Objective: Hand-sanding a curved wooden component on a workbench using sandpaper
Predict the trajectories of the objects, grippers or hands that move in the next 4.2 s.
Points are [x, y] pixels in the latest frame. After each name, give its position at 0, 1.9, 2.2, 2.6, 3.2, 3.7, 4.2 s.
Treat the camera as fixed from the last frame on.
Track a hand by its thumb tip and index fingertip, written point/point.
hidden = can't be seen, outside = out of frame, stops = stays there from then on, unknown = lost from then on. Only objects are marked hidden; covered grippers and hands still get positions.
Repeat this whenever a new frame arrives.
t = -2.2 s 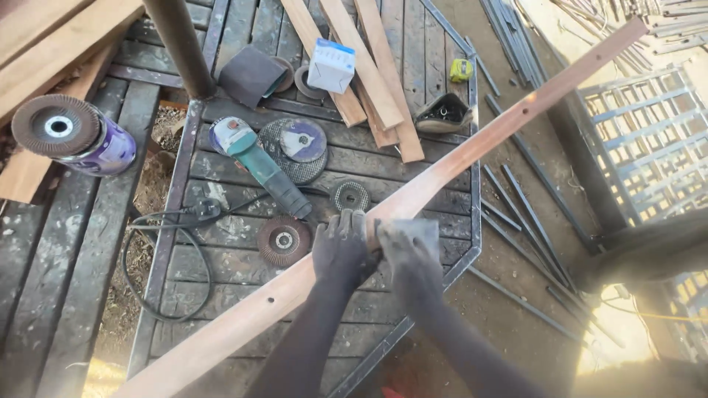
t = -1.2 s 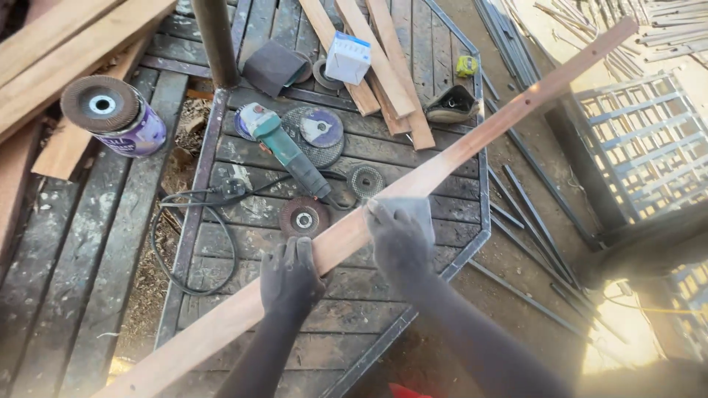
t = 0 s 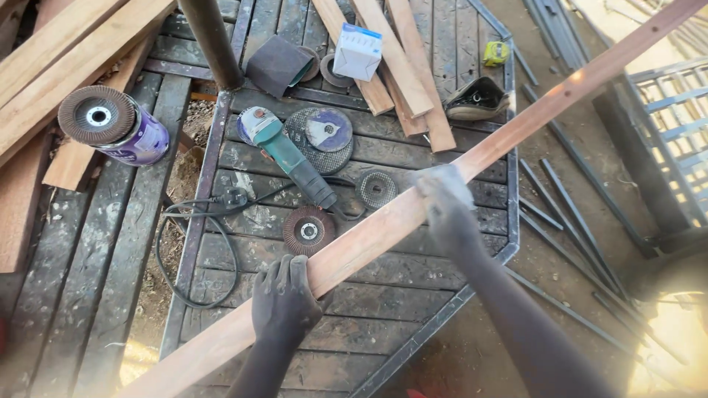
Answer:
long curved wooden piece with holes: [370, 238] [421, 205] [421, 202] [426, 196] [421, 196] [410, 202] [366, 201]
folded gray and purple sandpaper: [445, 189] [573, 106] [490, 157] [487, 156] [456, 241] [453, 244] [457, 225]
left hand: [337, 289]/[303, 268] [436, 218]/[414, 185] [435, 216]/[420, 186] [437, 215]/[419, 184] [436, 209]/[420, 173] [411, 229]/[389, 186] [345, 240]/[333, 195]
right hand: [429, 203]/[417, 180] [550, 96]/[551, 110] [468, 160]/[462, 142] [465, 163]/[466, 151] [459, 251]/[463, 254] [459, 249]/[465, 253] [460, 226]/[461, 228]

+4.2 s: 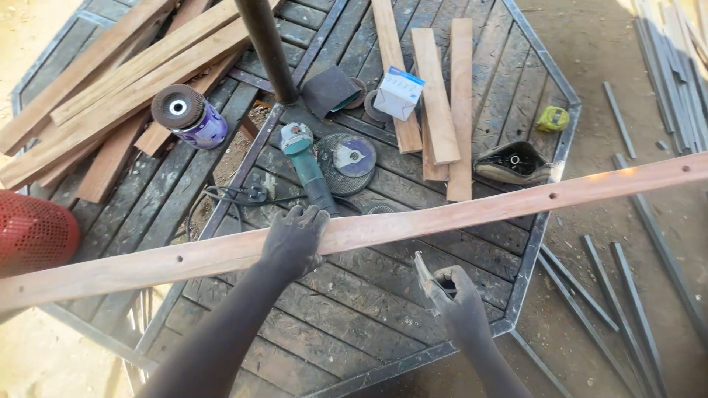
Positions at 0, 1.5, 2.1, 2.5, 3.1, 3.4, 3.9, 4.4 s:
long curved wooden piece with holes: [354, 232] [379, 231] [370, 235] [377, 236] [386, 239] [398, 231] [406, 229] [421, 224]
folded gray and purple sandpaper: [430, 283] [590, 202] [475, 211] [572, 202] [489, 212] [534, 204] [638, 195] [608, 204]
left hand: [324, 261]/[325, 218] [388, 255]/[384, 223] [393, 250]/[389, 219] [392, 255]/[389, 219] [439, 233]/[432, 216] [460, 234]/[438, 216] [471, 233]/[448, 212] [504, 225]/[496, 204]
right hand: [433, 285]/[433, 287] [549, 215]/[557, 195] [452, 225]/[457, 207] [535, 208]/[539, 190] [463, 221]/[461, 198] [526, 216]/[518, 198] [612, 195]/[613, 177] [594, 212]/[598, 193]

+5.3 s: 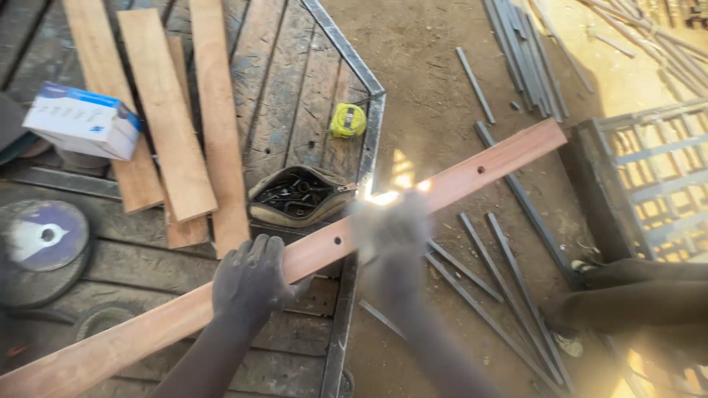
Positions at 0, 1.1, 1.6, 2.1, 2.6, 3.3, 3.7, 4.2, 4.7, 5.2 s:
long curved wooden piece with holes: [127, 341] [134, 357] [199, 346] [256, 327] [249, 326] [250, 333] [258, 330] [269, 322] [274, 318] [277, 311]
folded gray and purple sandpaper: [391, 221] [462, 204] [461, 220] [540, 192] [461, 215] [574, 184] [583, 185] [505, 223] [577, 168] [548, 183]
left hand: [299, 271]/[272, 258] [297, 292]/[280, 273] [387, 275]/[372, 248] [413, 268]/[385, 246] [413, 267]/[384, 243] [414, 265]/[386, 245] [411, 266]/[385, 248] [409, 265]/[380, 245] stops
right hand: [378, 230]/[372, 205] [430, 201]/[429, 192] [432, 223]/[431, 206] [500, 207]/[505, 182] [462, 240]/[453, 216] [542, 199]/[541, 182] [566, 188]/[564, 172] [500, 240]/[499, 213] [554, 191]/[546, 165] [546, 209]/[538, 182]

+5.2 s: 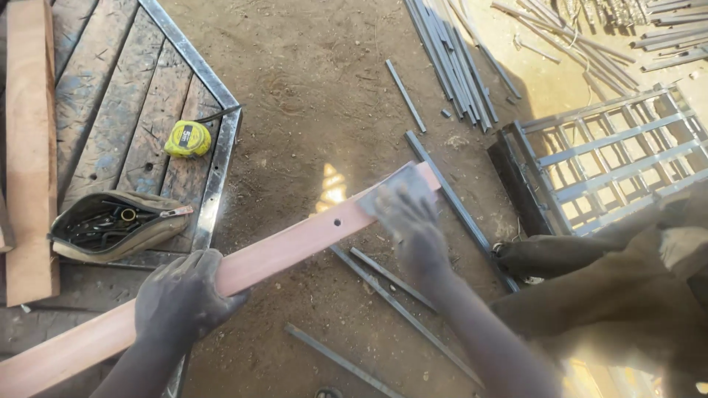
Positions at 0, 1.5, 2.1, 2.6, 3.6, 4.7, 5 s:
long curved wooden piece with holes: [22, 376] outside outside outside outside outside outside
folded gray and purple sandpaper: [396, 196] [317, 236] [153, 285] outside outside [20, 381] outside
left hand: [243, 300]/[211, 281] outside outside outside outside outside outside
right hand: [400, 224]/[384, 195] [283, 258]/[283, 227] [126, 298]/[122, 268] outside outside outside outside

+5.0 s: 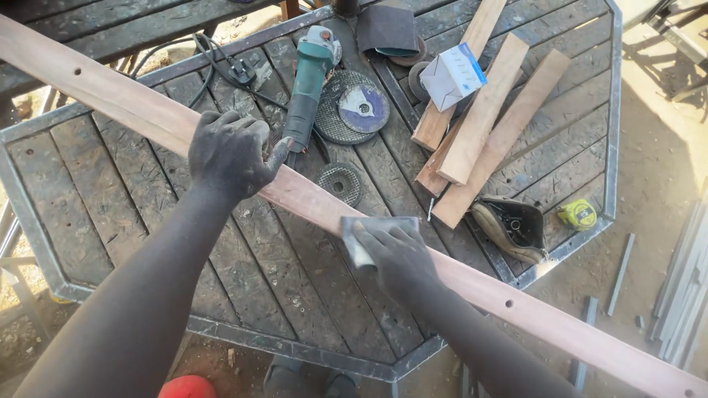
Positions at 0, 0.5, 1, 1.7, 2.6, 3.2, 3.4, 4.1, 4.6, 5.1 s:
long curved wooden piece with holes: [297, 192] [294, 187] [308, 197] [275, 165] [349, 262] [358, 273] stops
folded gray and purple sandpaper: [378, 239] [344, 210] [441, 264] [279, 193] [434, 314] [426, 314] [548, 341] [358, 352] [540, 364] [466, 325]
left hand: [287, 142]/[259, 153] [284, 138]/[256, 149] [283, 136]/[262, 153] [236, 130]/[245, 128] [327, 252]/[334, 226] [344, 209]/[327, 219] [348, 214]/[321, 223] [339, 210]/[322, 217] [344, 209]/[325, 221] [347, 209]/[325, 222]
right hand: [379, 262]/[359, 226] [333, 247]/[330, 200] [412, 284]/[414, 256] [267, 207]/[282, 176] [416, 327]/[438, 294] [406, 318]/[409, 296] [504, 329]/[513, 312] [362, 357]/[355, 336] [519, 364]/[529, 371] [450, 362]/[483, 323]

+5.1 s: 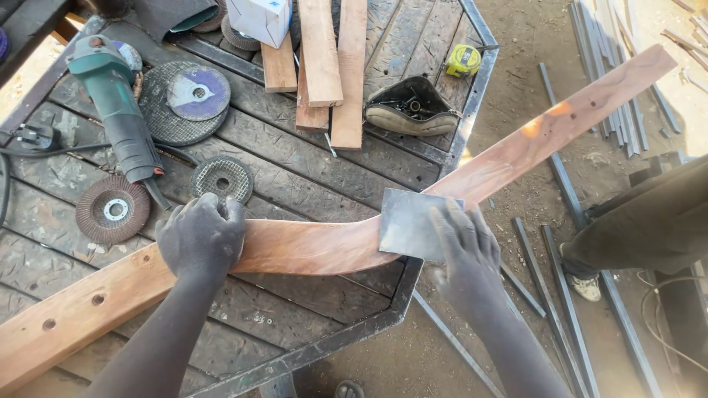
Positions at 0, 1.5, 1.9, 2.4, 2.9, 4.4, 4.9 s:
long curved wooden piece with holes: [288, 247] [285, 246] [286, 245] [284, 247] [280, 250] [302, 278] [302, 278]
folded gray and purple sandpaper: [420, 226] [394, 239] [418, 228] [434, 210] [437, 242] [435, 343] [450, 353]
left hand: [231, 197]/[222, 224] [234, 195]/[222, 223] [233, 195]/[220, 224] [236, 193]/[221, 223] [231, 203]/[225, 214] [430, 331]/[420, 312] [460, 342]/[449, 342]
right hand: [430, 269]/[432, 212] [407, 274]/[397, 252] [411, 255]/[398, 210] [417, 232]/[413, 213] [461, 234]/[448, 218] [449, 336]/[453, 347] [447, 368]/[433, 342]

